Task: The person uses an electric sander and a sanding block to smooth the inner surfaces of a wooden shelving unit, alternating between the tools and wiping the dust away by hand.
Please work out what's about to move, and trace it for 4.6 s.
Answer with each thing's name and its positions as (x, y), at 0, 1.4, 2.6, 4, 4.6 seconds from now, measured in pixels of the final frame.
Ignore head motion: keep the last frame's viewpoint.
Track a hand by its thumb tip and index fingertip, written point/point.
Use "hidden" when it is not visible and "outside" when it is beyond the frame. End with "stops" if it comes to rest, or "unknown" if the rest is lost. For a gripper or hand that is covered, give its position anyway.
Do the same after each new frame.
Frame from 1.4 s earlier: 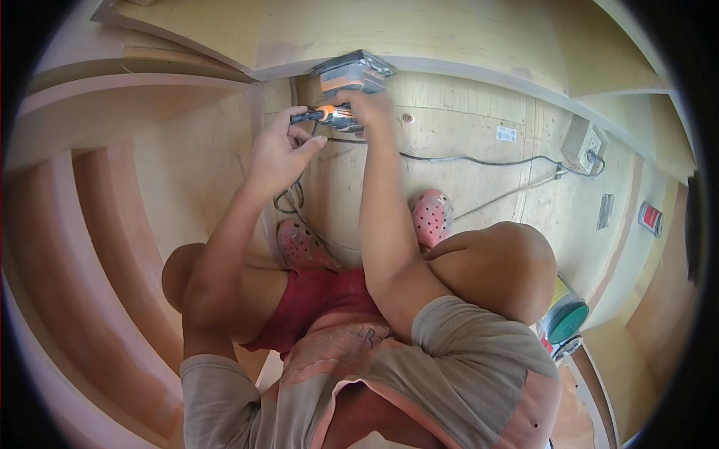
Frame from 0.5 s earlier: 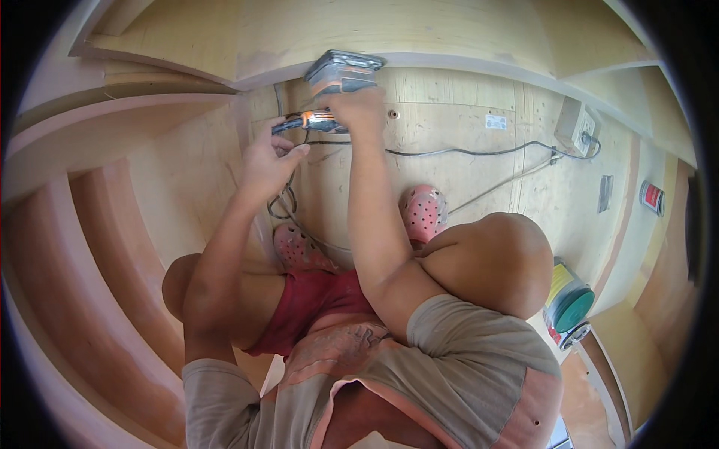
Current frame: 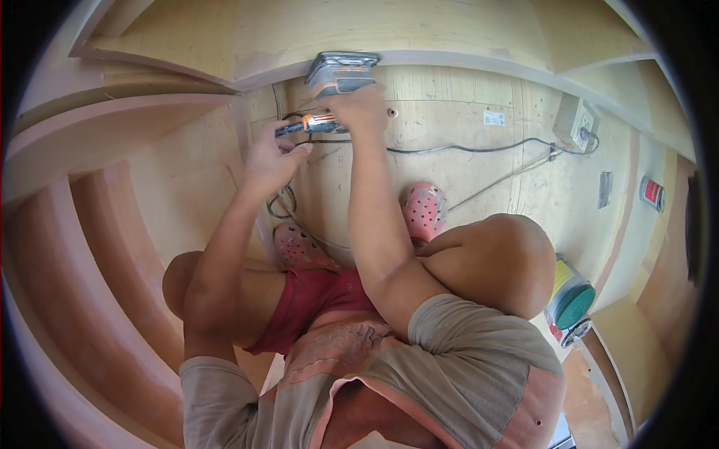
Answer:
orange and grey electric sander: (339, 85) (292, 94) (347, 80) (325, 89) (297, 95)
left hand: (307, 149)/(282, 129) (271, 149)/(239, 130) (319, 86)/(350, 83) (316, 96)/(338, 88) (298, 103)/(309, 95)
right hand: (324, 107)/(366, 96) (284, 111)/(295, 112) (347, 85)/(355, 92) (321, 134)/(319, 101) (294, 138)/(271, 110)

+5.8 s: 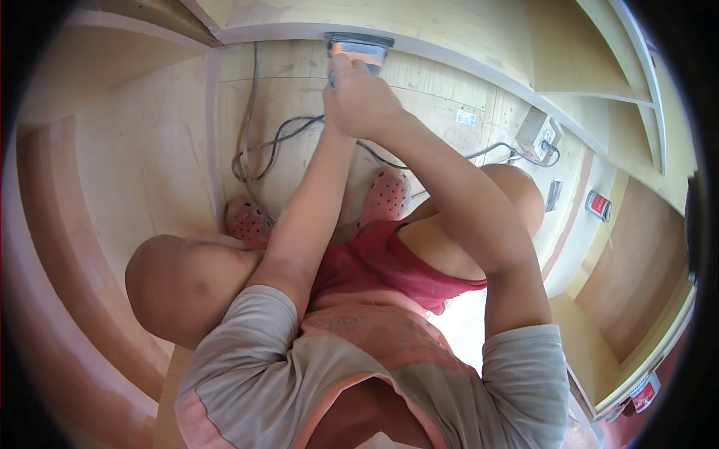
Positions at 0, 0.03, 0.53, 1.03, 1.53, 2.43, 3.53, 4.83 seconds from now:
orange and grey electric sander: (358, 56) (364, 56) (397, 61) (326, 52) (277, 57) (270, 59) (252, 56) (238, 59)
left hand: (333, 65)/(348, 62) (343, 66)/(358, 64) (379, 71)/(392, 71) (301, 59)/(316, 56) (266, 61)/(278, 60) (243, 63)/(261, 65) (250, 56)/(232, 77) (246, 61)/(220, 81)
right hand: (330, 92)/(339, 71) (338, 92)/(348, 72) (371, 106)/(370, 78) (286, 106)/(278, 74) (295, 93)/(289, 64) (369, 105)/(366, 66) (506, 133)/(509, 106) (274, 105)/(286, 85)

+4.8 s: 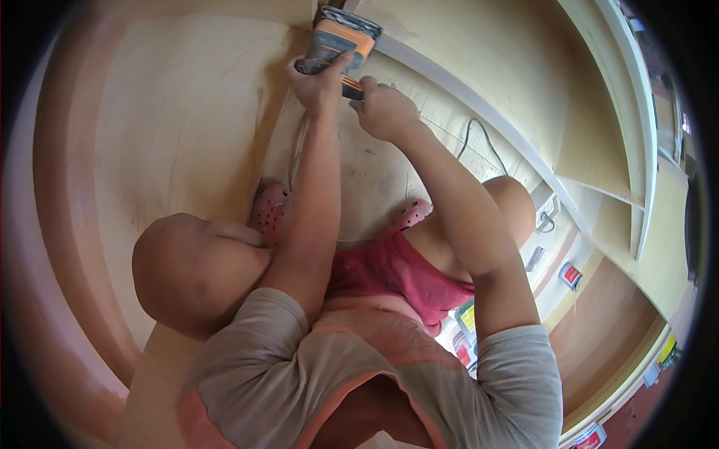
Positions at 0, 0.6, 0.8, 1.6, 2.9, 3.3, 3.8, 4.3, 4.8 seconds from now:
orange and grey electric sander: (339, 47) (421, 84) (418, 80) (397, 73) (399, 74) (361, 58) (350, 57) (351, 56) (363, 62)
left hand: (349, 53)/(307, 59) (428, 103)/(388, 93) (424, 100)/(387, 90) (405, 91)/(364, 85) (412, 92)/(369, 86) (370, 68)/(337, 71) (359, 63)/(323, 66) (357, 68)/(316, 69) (370, 72)/(335, 72)
right hand: (357, 107)/(371, 93) (417, 136)/(428, 122) (417, 134)/(425, 123) (389, 128)/(399, 119) (394, 130)/(401, 118) (362, 113)/(369, 103) (347, 106)/(356, 99) (346, 107)/(356, 101) (358, 113)/(366, 106)

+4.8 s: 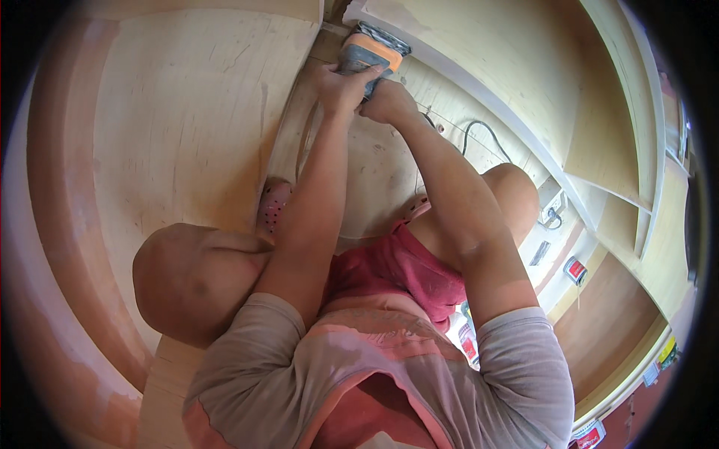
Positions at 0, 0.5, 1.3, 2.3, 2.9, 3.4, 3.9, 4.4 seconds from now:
orange and grey electric sander: (371, 56) (371, 47) (361, 49) (360, 45) (400, 67) (385, 60) (414, 74) (395, 66)
left hand: (379, 67)/(342, 66) (377, 62)/(345, 63) (363, 59)/(349, 61) (368, 56)/(347, 58) (411, 81)/(385, 80) (394, 72)/(366, 71) (418, 89)/(395, 85) (403, 76)/(385, 76)
right hand: (366, 108)/(375, 101) (369, 105)/(376, 96) (356, 101)/(368, 94) (359, 101)/(370, 95) (404, 125)/(406, 116) (385, 116)/(393, 107) (413, 130)/(418, 120) (392, 118)/(402, 111)

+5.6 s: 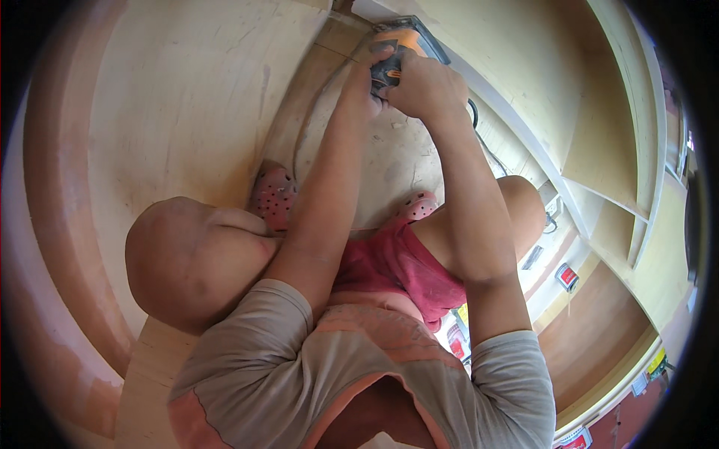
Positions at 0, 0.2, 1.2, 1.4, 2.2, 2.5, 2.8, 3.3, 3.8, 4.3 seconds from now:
orange and grey electric sander: (400, 52) (384, 37) (373, 40) (371, 38) (393, 49) (383, 39) (433, 71) (438, 68) (468, 96) (432, 63)
left hand: (389, 50)/(395, 54) (370, 38)/(379, 42) (367, 40)/(363, 44) (365, 41)/(358, 45) (383, 50)/(378, 56) (376, 37)/(372, 40) (426, 72)/(417, 76) (427, 70)/(424, 72) (461, 95)/(458, 100) (424, 61)/(420, 65)
right hand: (389, 94)/(407, 74) (375, 81)/(388, 51) (360, 84)/(389, 64) (358, 83)/(383, 71) (376, 95)/(400, 90) (378, 89)/(392, 86) (421, 118)/(438, 113) (434, 121)/(447, 112) (463, 141)/(474, 131) (434, 112)/(444, 104)

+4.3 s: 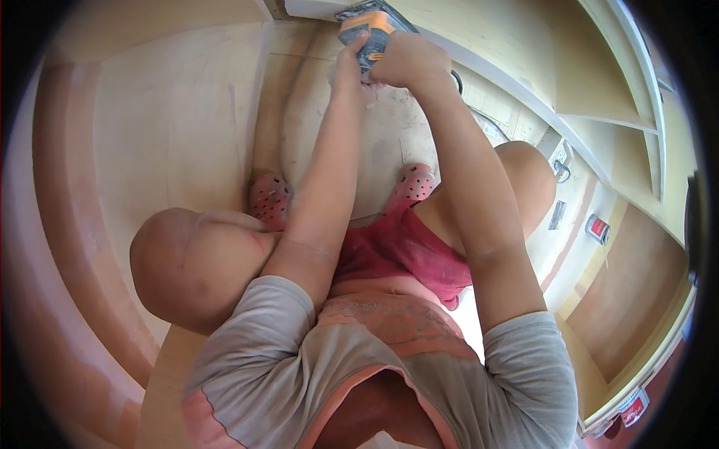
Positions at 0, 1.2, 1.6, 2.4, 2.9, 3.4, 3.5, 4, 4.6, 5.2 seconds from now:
orange and grey electric sander: (371, 34) (416, 53) (457, 73) (445, 66) (458, 80) (420, 59) (420, 59) (422, 57) (402, 49) (387, 47)
left hand: (364, 35)/(367, 41) (413, 54)/(420, 64) (458, 74)/(457, 81) (437, 66)/(446, 72) (456, 80)/(455, 87) (424, 59)/(418, 70) (425, 60)/(418, 73) (426, 61)/(418, 73) (406, 53)/(397, 66) (391, 48)/(384, 61)
right hand: (383, 77)/(395, 67) (435, 106)/(441, 90) (469, 124)/(476, 108) (453, 107)/(456, 96) (466, 116)/(473, 105) (424, 106)/(440, 93) (422, 107)/(441, 94) (423, 106)/(443, 95) (403, 98)/(425, 87) (397, 92)/(410, 83)

